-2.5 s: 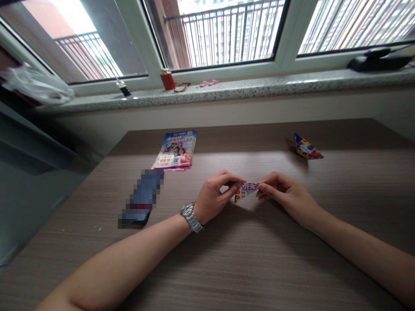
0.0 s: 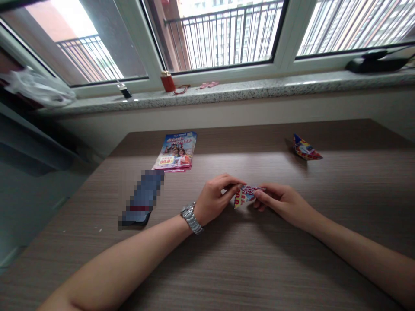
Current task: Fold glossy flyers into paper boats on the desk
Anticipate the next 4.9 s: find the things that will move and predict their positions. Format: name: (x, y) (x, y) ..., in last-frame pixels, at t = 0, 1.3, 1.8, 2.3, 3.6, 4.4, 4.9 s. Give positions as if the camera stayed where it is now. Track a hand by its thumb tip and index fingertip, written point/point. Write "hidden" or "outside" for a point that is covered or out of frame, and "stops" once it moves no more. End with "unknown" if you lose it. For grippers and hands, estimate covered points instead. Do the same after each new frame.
partly folded colorful flyer: (246, 195) (247, 195) (249, 195) (252, 193) (252, 189) (250, 185) (249, 185)

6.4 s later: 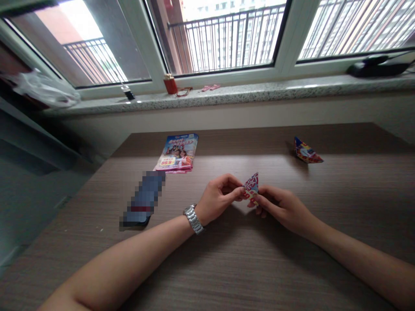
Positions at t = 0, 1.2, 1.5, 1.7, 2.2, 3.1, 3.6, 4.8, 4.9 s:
partly folded colorful flyer: (251, 189) (252, 190) (253, 192) (253, 193) (254, 195) (246, 197) (244, 197) stops
left hand: (248, 191)/(242, 190) (249, 192)/(244, 191) (250, 194)/(246, 192) (252, 195)/(246, 193) (252, 195)/(246, 194) (248, 193)/(245, 193) (246, 190)/(242, 192) (240, 179)/(235, 184) (240, 179)/(234, 186)
right hand: (255, 199)/(251, 202) (256, 198)/(251, 202) (256, 196)/(252, 203) (256, 196)/(253, 203) (256, 197)/(252, 204) (253, 204)/(254, 213) (254, 204)/(248, 206) stops

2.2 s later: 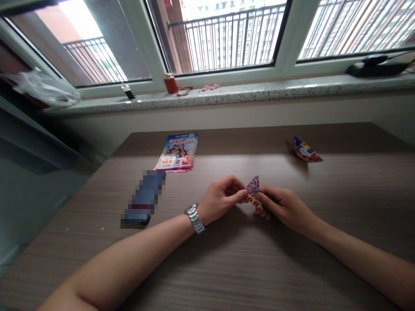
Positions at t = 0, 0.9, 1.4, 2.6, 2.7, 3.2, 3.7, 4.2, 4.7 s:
partly folded colorful flyer: (254, 194) (246, 196) (244, 196) stops
left hand: (252, 194)/(246, 193) (248, 192)/(245, 192) (246, 189)/(242, 191) (240, 179)/(236, 183) (240, 179)/(234, 185) (240, 178)/(234, 186) (239, 178)/(235, 183) (234, 174)/(233, 185) (239, 179)/(235, 185)
right hand: (256, 196)/(252, 203) (253, 203)/(254, 212) (254, 203)/(248, 205) stops

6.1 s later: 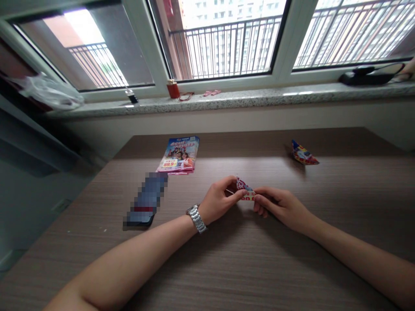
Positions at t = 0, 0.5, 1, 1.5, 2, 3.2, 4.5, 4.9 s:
partly folded colorful flyer: (244, 190) (245, 190) (245, 189) (248, 186) (248, 189) (252, 195) (254, 194) (253, 200)
left hand: (248, 192)/(244, 192) (249, 193)/(244, 192) (250, 195)/(246, 192) (244, 189)/(237, 185) (250, 196)/(248, 187) (251, 201)/(253, 186) (252, 196)/(255, 192) (255, 200)/(253, 198)
right hand: (257, 199)/(251, 201) (257, 199)/(250, 200) (257, 199)/(249, 194) (257, 197)/(253, 189) (259, 198)/(251, 192) (258, 197)/(257, 189) (259, 197)/(257, 191) (257, 200)/(257, 198)

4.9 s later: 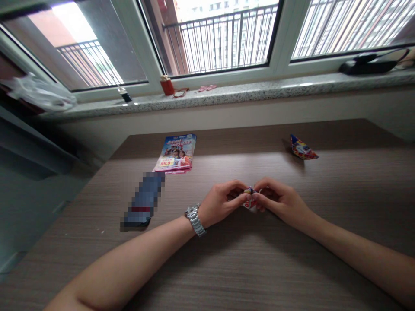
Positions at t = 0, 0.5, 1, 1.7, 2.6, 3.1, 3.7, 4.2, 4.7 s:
left hand: (252, 198)/(251, 196) (249, 193)/(247, 192) (249, 191)/(245, 191) (249, 190)/(243, 190) (249, 193)/(245, 194) (250, 198)/(248, 196) (249, 196)/(246, 196) (250, 194)/(247, 195) (247, 193)/(247, 182)
right hand: (254, 197)/(254, 195) (251, 200)/(250, 199) (251, 201)/(251, 200) (251, 201)/(250, 202) (252, 202)/(248, 207) (253, 202)/(251, 210) (253, 199)/(253, 208) (252, 201)/(249, 206) (255, 192)/(250, 189)

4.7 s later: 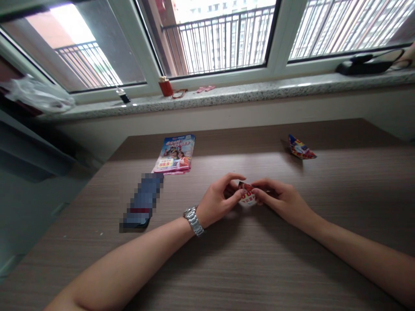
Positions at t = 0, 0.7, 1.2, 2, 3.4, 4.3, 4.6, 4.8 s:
left hand: (246, 193)/(246, 182) (253, 220)/(260, 197) (253, 221)/(256, 195) (253, 220)/(254, 196) (253, 217)/(252, 192) (242, 196)/(242, 187) (243, 197)/(246, 189) (248, 201)/(250, 194)
right hand: (254, 192)/(249, 189) (260, 187)/(252, 183) (252, 205)/(243, 180) (251, 207)/(243, 181) (253, 202)/(245, 180) (257, 201)/(243, 189) (260, 197)/(248, 192) (260, 200)/(251, 199)

